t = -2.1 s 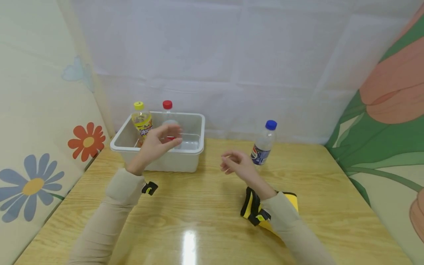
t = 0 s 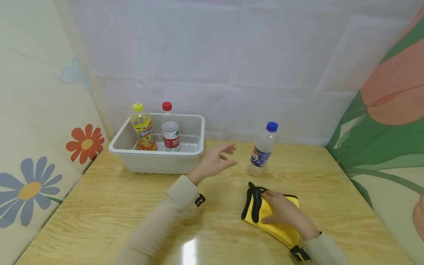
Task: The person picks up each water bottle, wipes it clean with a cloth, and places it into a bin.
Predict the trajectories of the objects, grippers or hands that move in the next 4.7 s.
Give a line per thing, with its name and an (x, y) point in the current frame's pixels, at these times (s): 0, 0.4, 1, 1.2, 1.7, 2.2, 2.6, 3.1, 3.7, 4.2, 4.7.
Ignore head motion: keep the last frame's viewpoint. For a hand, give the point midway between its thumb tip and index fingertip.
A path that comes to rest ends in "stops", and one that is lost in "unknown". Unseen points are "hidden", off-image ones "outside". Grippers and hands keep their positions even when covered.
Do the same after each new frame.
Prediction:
Pepsi bottle with blue cap: (263, 149) (263, 149) (264, 148) (264, 147) (263, 147) (261, 148) (255, 150) (250, 159) (243, 165) (234, 171) (230, 177)
left hand: (240, 153) (250, 144) (263, 138) (267, 138) (268, 140) (265, 142) (259, 143) (254, 152) (246, 158) (238, 165) (234, 170)
right hand: (266, 211) (265, 214) (266, 213) (266, 212) (267, 211) (267, 209) (269, 207) (269, 206) (269, 206) (269, 204) (274, 198)

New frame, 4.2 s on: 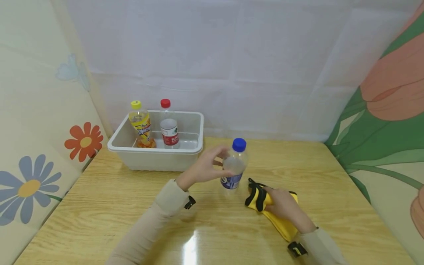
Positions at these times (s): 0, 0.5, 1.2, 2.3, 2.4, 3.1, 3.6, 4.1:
yellow cloth with black trim: (271, 207) (274, 204) (271, 190) (262, 181) (260, 180) (255, 182) (253, 182) (249, 187)
left hand: (237, 162) (233, 167) stops
right hand: (268, 201) (273, 195) (276, 183) (267, 173) (265, 172) (254, 169) (251, 170) (250, 175)

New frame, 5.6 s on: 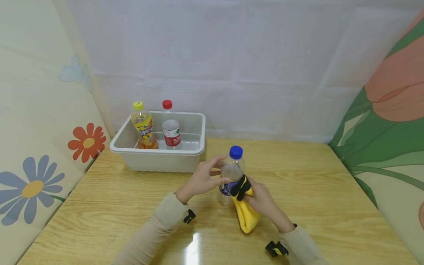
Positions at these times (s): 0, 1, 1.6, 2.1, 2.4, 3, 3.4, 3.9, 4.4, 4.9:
yellow cloth with black trim: (245, 203) (247, 205) (246, 205) (252, 200) (256, 196) (261, 188) (260, 181) (259, 182) stops
right hand: (247, 188) (245, 189) (246, 190) (254, 188) (259, 186) (265, 178) (264, 172) (261, 170) (256, 169) (253, 168)

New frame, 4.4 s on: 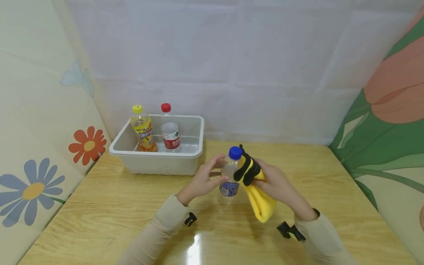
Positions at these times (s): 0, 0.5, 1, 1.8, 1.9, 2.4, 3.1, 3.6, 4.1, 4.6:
yellow cloth with black trim: (255, 185) (253, 185) (252, 186) (248, 190) (248, 191) (247, 198) (246, 202) (246, 204) stops
right hand: (253, 171) (250, 170) (251, 171) (251, 177) (251, 178) (248, 183) (245, 187) (245, 188) stops

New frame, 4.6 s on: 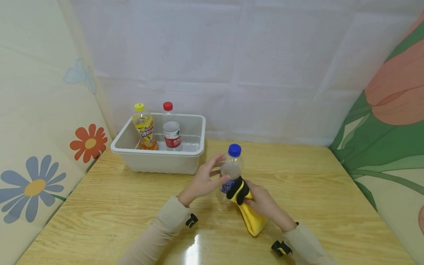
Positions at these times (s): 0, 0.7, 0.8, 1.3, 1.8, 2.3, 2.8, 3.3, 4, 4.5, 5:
yellow cloth with black trim: (248, 205) (251, 206) (252, 206) (255, 202) (259, 194) (261, 186) (259, 183) (258, 180) (257, 181) (254, 183) (252, 185)
right hand: (245, 191) (249, 192) (250, 191) (255, 189) (260, 182) (264, 176) (263, 172) (260, 168) (253, 166) stops

